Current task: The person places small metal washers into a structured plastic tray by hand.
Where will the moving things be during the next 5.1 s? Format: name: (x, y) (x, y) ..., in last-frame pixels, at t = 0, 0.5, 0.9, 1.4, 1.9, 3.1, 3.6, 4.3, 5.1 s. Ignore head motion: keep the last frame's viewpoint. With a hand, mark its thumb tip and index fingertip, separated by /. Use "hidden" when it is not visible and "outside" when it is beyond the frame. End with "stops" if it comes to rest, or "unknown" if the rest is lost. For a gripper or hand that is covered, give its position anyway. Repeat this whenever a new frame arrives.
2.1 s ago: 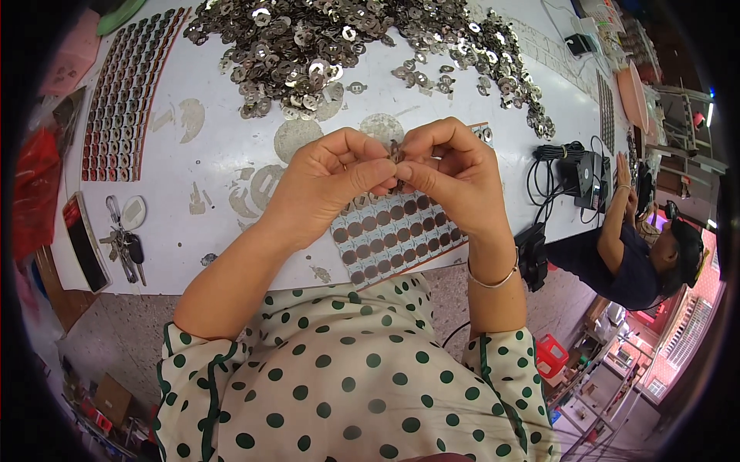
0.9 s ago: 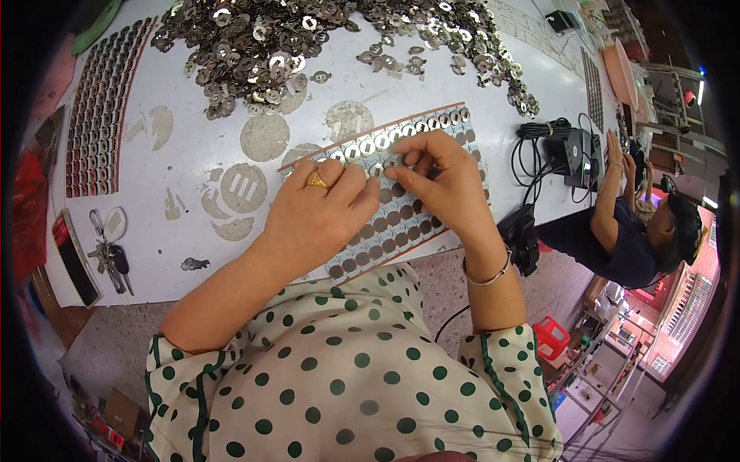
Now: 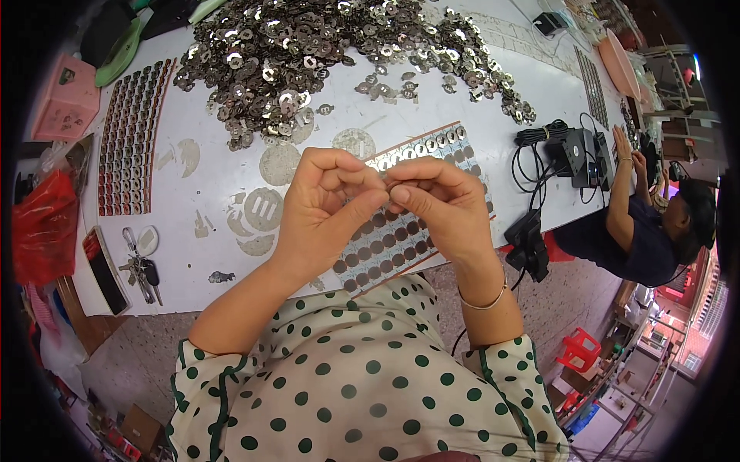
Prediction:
small metal washer: (387, 188) (394, 180) (392, 175) stops
small metal washer: hidden hidden hidden hidden (406, 95) (416, 163) (419, 176) (402, 179) (402, 179)
small metal washer: hidden hidden hidden hidden hidden hidden hidden (406, 88) (374, 184)
left hand: (377, 201)/(358, 164) (397, 261)/(392, 215) (396, 283)/(389, 219) (388, 280)/(388, 220) (394, 276)/(396, 217) (382, 222)/(381, 197) (397, 275)/(401, 216) (393, 276)/(395, 219) (369, 199)/(371, 169)
right hand: (397, 192)/(387, 166) (412, 185)/(410, 177) (410, 186)/(413, 172) (422, 156)/(424, 147) (424, 112)/(417, 93) (417, 182)/(413, 169) (422, 190)/(423, 178) (420, 106)/(416, 88) (384, 200)/(381, 170)

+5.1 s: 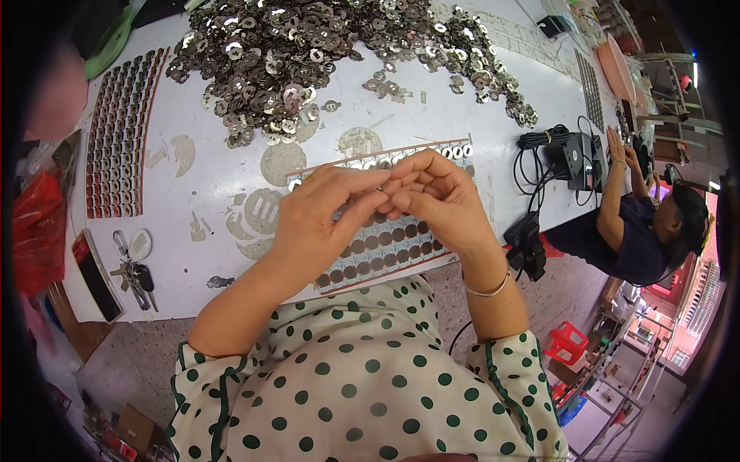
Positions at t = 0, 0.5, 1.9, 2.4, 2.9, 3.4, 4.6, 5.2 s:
plastic tray with round slots: (387, 216) (387, 216) (382, 215) (381, 217) (381, 217) (381, 217) (377, 207) (371, 211)
small metal washer: (383, 187) (392, 189) (405, 182) stops
small metal washer: hidden hidden hidden (417, 100) (412, 123) (406, 150) (430, 179) (424, 177)
left hand: (377, 202)/(381, 172) (377, 205)/(383, 183) (400, 275)/(404, 223) (403, 250)/(403, 210) (305, 139)/(306, 110) (369, 183)/(366, 148) (404, 275)/(408, 225) (410, 271)/(409, 225)
right hand: (393, 203)/(390, 173) (393, 207)/(399, 186) (417, 113)/(414, 94) (423, 108)/(423, 89) (402, 153)/(385, 134) (407, 157)/(397, 139) (428, 185)/(427, 175) (428, 202)/(425, 179)

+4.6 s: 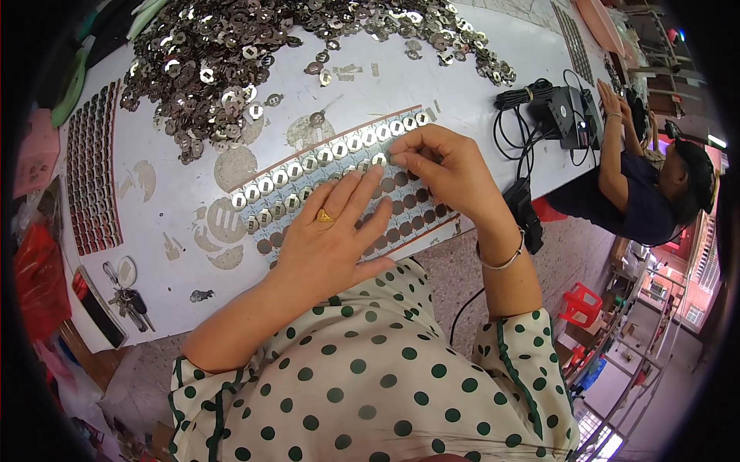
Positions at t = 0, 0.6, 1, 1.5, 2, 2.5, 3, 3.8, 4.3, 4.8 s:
small metal washer: hidden hidden hidden (389, 136) (407, 151) (400, 152) (392, 156) (386, 160) stops
small metal washer: hidden hidden hidden hidden hidden hidden hidden (320, 68) (420, 122) (415, 153)
right hand: (399, 162)/(396, 151) (401, 181)/(394, 157) (348, 134)/(325, 110) (396, 141)/(386, 126) (418, 157)/(411, 149) (405, 155)/(400, 149) (408, 160)/(412, 145) (330, 72)/(314, 60) (432, 118)/(427, 108) (417, 157)/(416, 147)

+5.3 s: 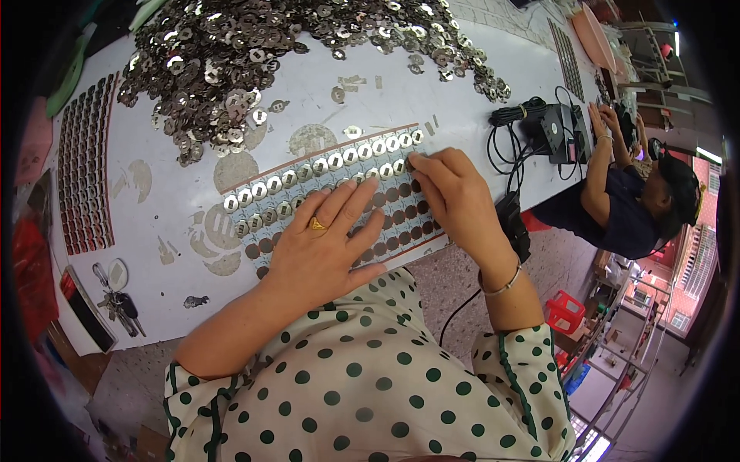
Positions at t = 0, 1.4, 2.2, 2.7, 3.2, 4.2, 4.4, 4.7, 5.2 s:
small metal washer: (410, 163) hidden (418, 149) stops
small metal washer: hidden (331, 92) (418, 163) (421, 163) (425, 154) (434, 135) stops
small metal washer: hidden hidden hidden hidden hidden (306, 197) (295, 226) (314, 220) (293, 232)
left hand: (378, 268)/(374, 221) (372, 241)/(367, 205) (384, 270)/(383, 218) (389, 266)/(384, 217) (403, 255)/(399, 203) (312, 255)/(287, 225) (293, 249)/(282, 240) (309, 269)/(277, 223) (320, 280)/(277, 219)
right hand: (421, 180)/(415, 161) (342, 97)/(333, 83) (426, 170)/(421, 161) (423, 170)/(426, 159) (380, 137)/(373, 118) (310, 187)/(302, 184) (303, 233)/(290, 216) (314, 225)/(305, 215) (303, 240)/(296, 230)

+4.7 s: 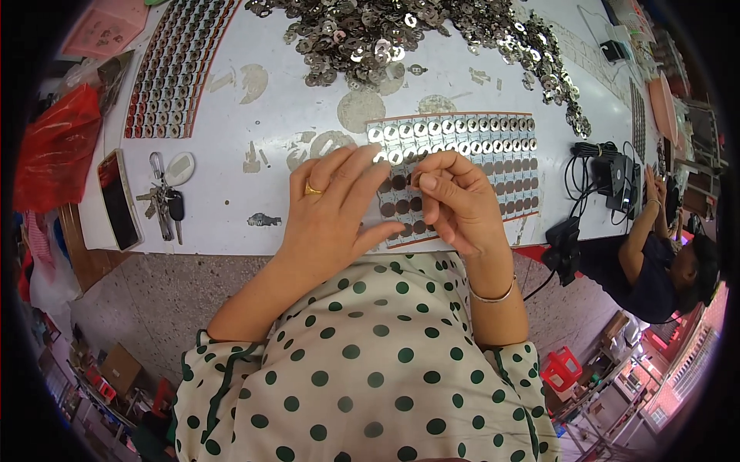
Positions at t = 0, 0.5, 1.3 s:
small metal washer: (416, 179) (385, 187) (385, 185)
left hand: (391, 225)/(383, 169) (393, 242)/(378, 169) (396, 244)/(381, 191)
right hand: (420, 182)/(413, 170) (396, 195)/(393, 184) (424, 138)/(421, 125)

